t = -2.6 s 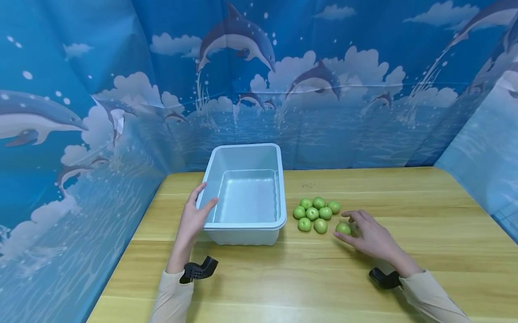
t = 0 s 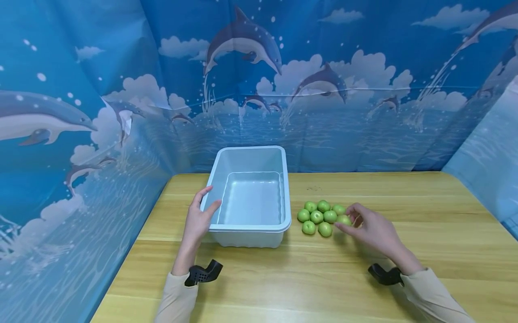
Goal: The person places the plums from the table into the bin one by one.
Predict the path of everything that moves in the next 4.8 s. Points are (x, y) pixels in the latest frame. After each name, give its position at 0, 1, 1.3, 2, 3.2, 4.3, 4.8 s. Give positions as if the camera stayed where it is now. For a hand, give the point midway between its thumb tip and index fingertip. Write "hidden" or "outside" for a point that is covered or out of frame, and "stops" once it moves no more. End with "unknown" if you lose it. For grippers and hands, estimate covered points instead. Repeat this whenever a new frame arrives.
green plum: (343, 222) (324, 209) (314, 203) (290, 199) (273, 199) (234, 216) (234, 216)
right hand: (349, 221) (330, 209) (320, 204) (295, 199) (278, 201) (308, 195) (320, 212)

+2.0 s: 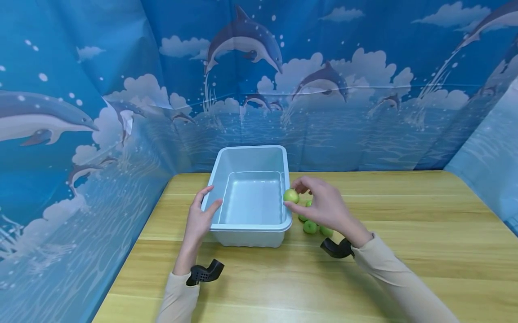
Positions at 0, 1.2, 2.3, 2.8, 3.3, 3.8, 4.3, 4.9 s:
green plum: (291, 197) (274, 198) (236, 215) stops
right hand: (296, 198) (279, 200) (309, 194) (322, 211) (328, 220) (331, 226) stops

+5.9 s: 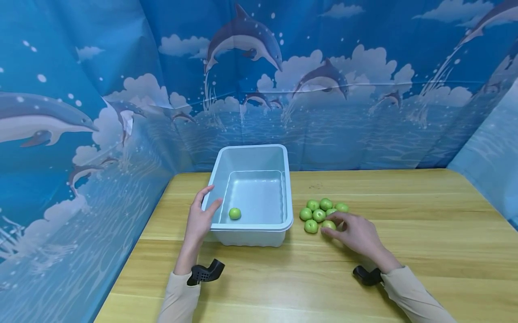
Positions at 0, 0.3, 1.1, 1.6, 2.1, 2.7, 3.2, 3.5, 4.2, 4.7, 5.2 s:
green plum: (329, 227) (328, 223) (326, 212) (322, 206) (315, 202) (299, 197) (283, 198) (277, 199) (270, 201) hidden hidden
right hand: (332, 225) (332, 221) (330, 209) (326, 203) (319, 201) (303, 197) (287, 198) (281, 199) (274, 202) (275, 200) (292, 195)

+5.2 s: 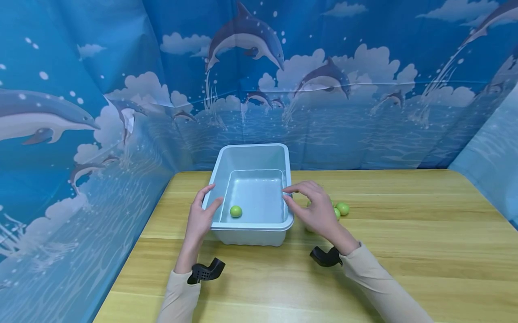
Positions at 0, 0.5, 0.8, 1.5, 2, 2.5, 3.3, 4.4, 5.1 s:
green plum: (311, 227) (311, 227) (311, 227) (311, 227) (312, 226) (312, 228) (312, 230) (313, 220) (312, 210)
right hand: (293, 195) (307, 197) (312, 203) (314, 219) (315, 224) (316, 227) (316, 229) (316, 217) (316, 207)

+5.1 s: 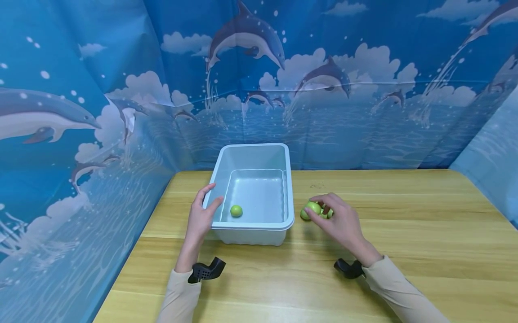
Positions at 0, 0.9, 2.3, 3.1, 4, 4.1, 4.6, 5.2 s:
green plum: (312, 209) (307, 201) (281, 197) hidden (234, 220) stops
right hand: (317, 207) (311, 199) (284, 196) (282, 198) (320, 192) (325, 192) (339, 195) (346, 199)

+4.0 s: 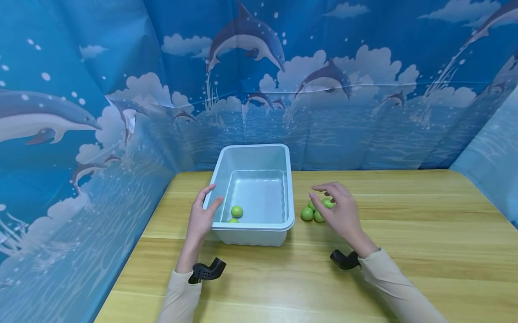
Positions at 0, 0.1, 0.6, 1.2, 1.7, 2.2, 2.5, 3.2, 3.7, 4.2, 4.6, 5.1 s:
right hand: (320, 193) (325, 194) (339, 196) (346, 201) (348, 202) (349, 203) (350, 203) (352, 205) (352, 206) (355, 205) (356, 204) (356, 198)

